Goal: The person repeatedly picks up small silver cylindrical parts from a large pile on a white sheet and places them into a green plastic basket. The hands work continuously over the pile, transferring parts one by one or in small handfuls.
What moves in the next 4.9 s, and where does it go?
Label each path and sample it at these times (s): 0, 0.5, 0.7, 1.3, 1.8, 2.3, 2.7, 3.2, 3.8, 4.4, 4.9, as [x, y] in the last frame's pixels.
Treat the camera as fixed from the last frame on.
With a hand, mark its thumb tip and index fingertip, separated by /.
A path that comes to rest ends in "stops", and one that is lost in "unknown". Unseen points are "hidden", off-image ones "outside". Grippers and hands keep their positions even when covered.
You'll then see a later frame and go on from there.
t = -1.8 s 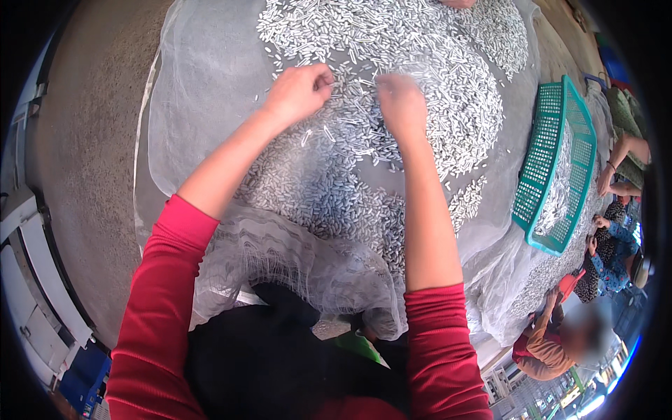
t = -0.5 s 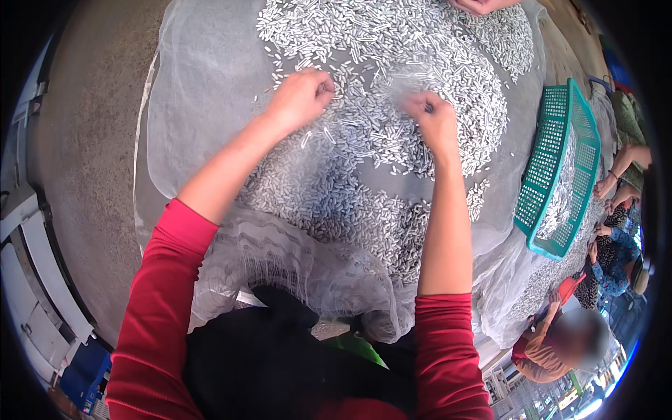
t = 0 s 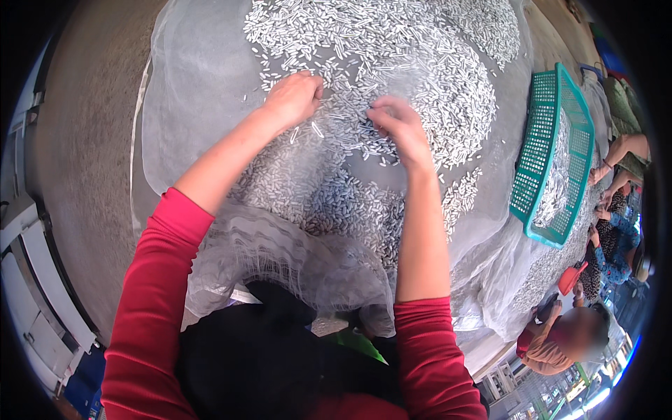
handful of small silver cylindrical parts: hidden [396, 129] [394, 129] [387, 127] [407, 153] [408, 161] [409, 167] [409, 174] [393, 161] [396, 159] [387, 172]
handful of small silver cylindrical parts: hidden hidden [312, 97] [310, 95] [342, 129] [337, 131] [333, 133] [328, 136] [334, 129] [333, 128] [334, 143]
left hand: [316, 101]/[314, 97] [319, 98]/[318, 95] [317, 94]/[327, 90] [334, 106]/[330, 104] [354, 141]/[355, 134] [346, 132]/[349, 129] [352, 145]/[354, 135] [343, 125]/[344, 129] [342, 134]/[338, 129] [342, 136]/[343, 133] [352, 159]/[351, 156]
right hand: [372, 114]/[374, 108] [394, 101]/[388, 101] [380, 92]/[384, 97] [374, 128]/[376, 124] [409, 132]/[403, 128] [398, 134]/[399, 133] [400, 129]/[399, 129] [405, 153]/[401, 150] [379, 162]/[381, 158] [378, 159]/[380, 150] [390, 160]/[381, 152]

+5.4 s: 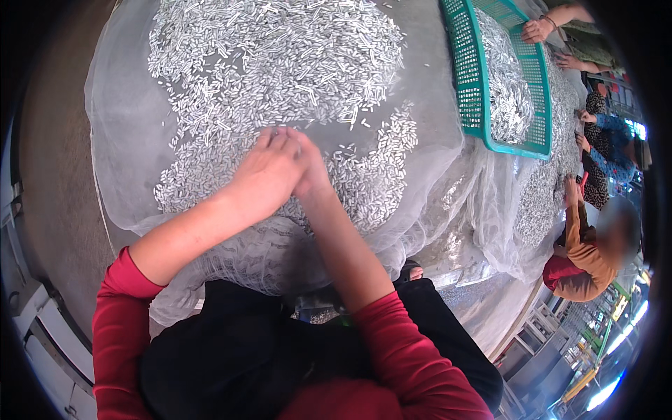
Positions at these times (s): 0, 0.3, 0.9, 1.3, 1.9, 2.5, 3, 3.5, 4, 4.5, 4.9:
handful of small silver cylindrical parts: hidden hidden hidden hidden hidden hidden [234, 115] [222, 112] [231, 115] [241, 119] [243, 127]
handful of small silver cylindrical parts: hidden hidden hidden hidden hidden hidden [173, 118] [178, 122] [182, 125] [188, 128] [194, 131]
left hand: [289, 170]/[295, 160] [286, 140]/[293, 127] [242, 138]/[244, 133] [215, 138]/[220, 131] [203, 105]/[203, 103] [200, 94]/[200, 92] [171, 101]/[177, 100] [192, 119]/[184, 122] [179, 119]/[185, 117] [213, 135]/[211, 132] [206, 132]/[203, 129]
right hand: [295, 127]/[280, 129] [450, 105]/[440, 103] [357, 96]/[358, 80] [228, 109]/[226, 104] [222, 89]/[225, 88] [224, 106]/[225, 105] [227, 107]/[223, 112] [212, 122]/[216, 118] [213, 128]/[209, 123] [234, 129]/[228, 122] [232, 135]/[232, 130]

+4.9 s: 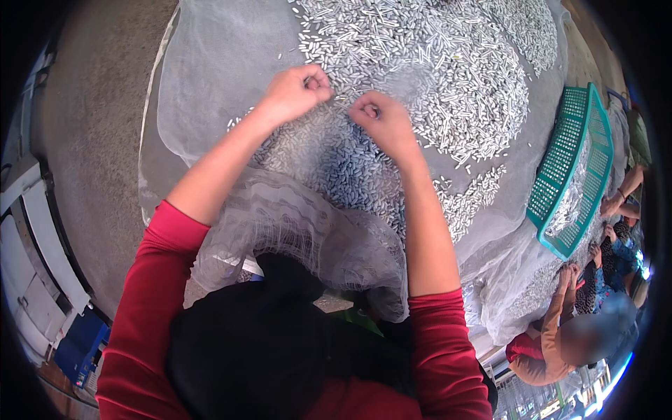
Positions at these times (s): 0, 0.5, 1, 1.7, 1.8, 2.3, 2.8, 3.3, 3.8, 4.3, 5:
left hand: [327, 92]/[323, 87] [380, 141]/[385, 130] [377, 194]/[392, 172] [358, 95]/[360, 89] [365, 107]/[366, 101] [337, 80]/[340, 74] [355, 92]/[353, 87] [328, 97]/[334, 89] [337, 104]/[337, 98] [430, 109]/[433, 105] [432, 106]/[429, 100]
right hand: [357, 114]/[357, 108] [386, 105]/[360, 112] [610, 227]/[605, 219] [422, 120]/[425, 110] [391, 109]/[391, 104] [404, 138]/[406, 127] [388, 102]/[381, 98] [408, 114]/[400, 113] [388, 125]/[380, 125] [458, 126]/[454, 124] [446, 141]/[449, 132]

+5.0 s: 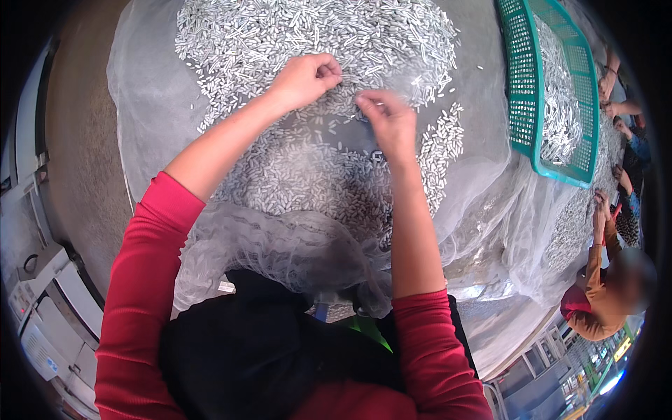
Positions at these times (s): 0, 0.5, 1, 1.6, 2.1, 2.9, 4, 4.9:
handful of small silver cylindrical parts: hidden hidden [431, 129] [430, 128] [433, 147] hidden hidden hidden
left hand: [338, 80]/[336, 76] [342, 86]/[338, 82] [329, 88]/[326, 85] [328, 92]/[324, 90] [316, 92]/[314, 89] [319, 94]/[316, 91] [314, 76]/[322, 70] [294, 124]/[307, 118]
right hand: [369, 107]/[369, 97] [400, 93]/[411, 104] [446, 120]/[436, 118] [405, 121]/[411, 122] [416, 137]/[420, 125] [385, 118]/[391, 114] [438, 117]/[439, 107] [492, 117]/[501, 116]

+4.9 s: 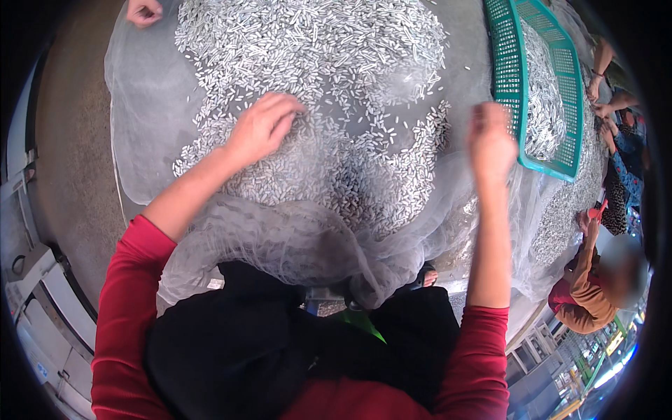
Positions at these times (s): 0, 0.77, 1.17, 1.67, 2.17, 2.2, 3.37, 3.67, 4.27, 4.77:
left hand: [290, 117]/[302, 112] [292, 182]/[318, 173] [273, 117]/[290, 107] [295, 97]/[312, 74] [215, 89]/[226, 79] [213, 81]/[221, 69] [298, 88]/[305, 78] [294, 89]/[293, 78] [295, 80]/[302, 75] [298, 81]/[296, 78]
right hand: [479, 113]/[487, 112] [346, 145]/[350, 138] [343, 140]/[349, 132] [364, 90]/[364, 85] [383, 138]/[378, 137] [377, 135]/[372, 135] [340, 62]/[344, 61] [375, 81]/[369, 73] [334, 72]/[340, 69] [335, 106]/[342, 103]

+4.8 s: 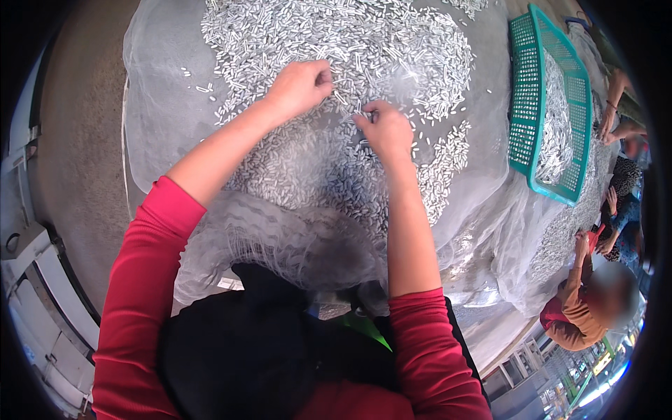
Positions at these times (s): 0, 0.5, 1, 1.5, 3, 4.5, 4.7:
handful of small silver cylindrical parts: hidden [389, 136] [381, 129] [360, 112] hidden hidden hidden
handful of small silver cylindrical parts: hidden hidden hidden hidden hidden [277, 105] [302, 86]
left hand: [328, 85]/[326, 83] [337, 117]/[335, 114] [319, 114]/[314, 113] [311, 112]/[308, 108] [335, 99]/[339, 93] [293, 95]/[302, 88] [303, 96]/[313, 86]
right hand: [362, 115]/[368, 112] [390, 117]/[384, 117] [372, 108]/[366, 109] [352, 98]/[348, 96] [371, 119]/[377, 118] [355, 121]/[363, 121] [356, 123]/[363, 124]

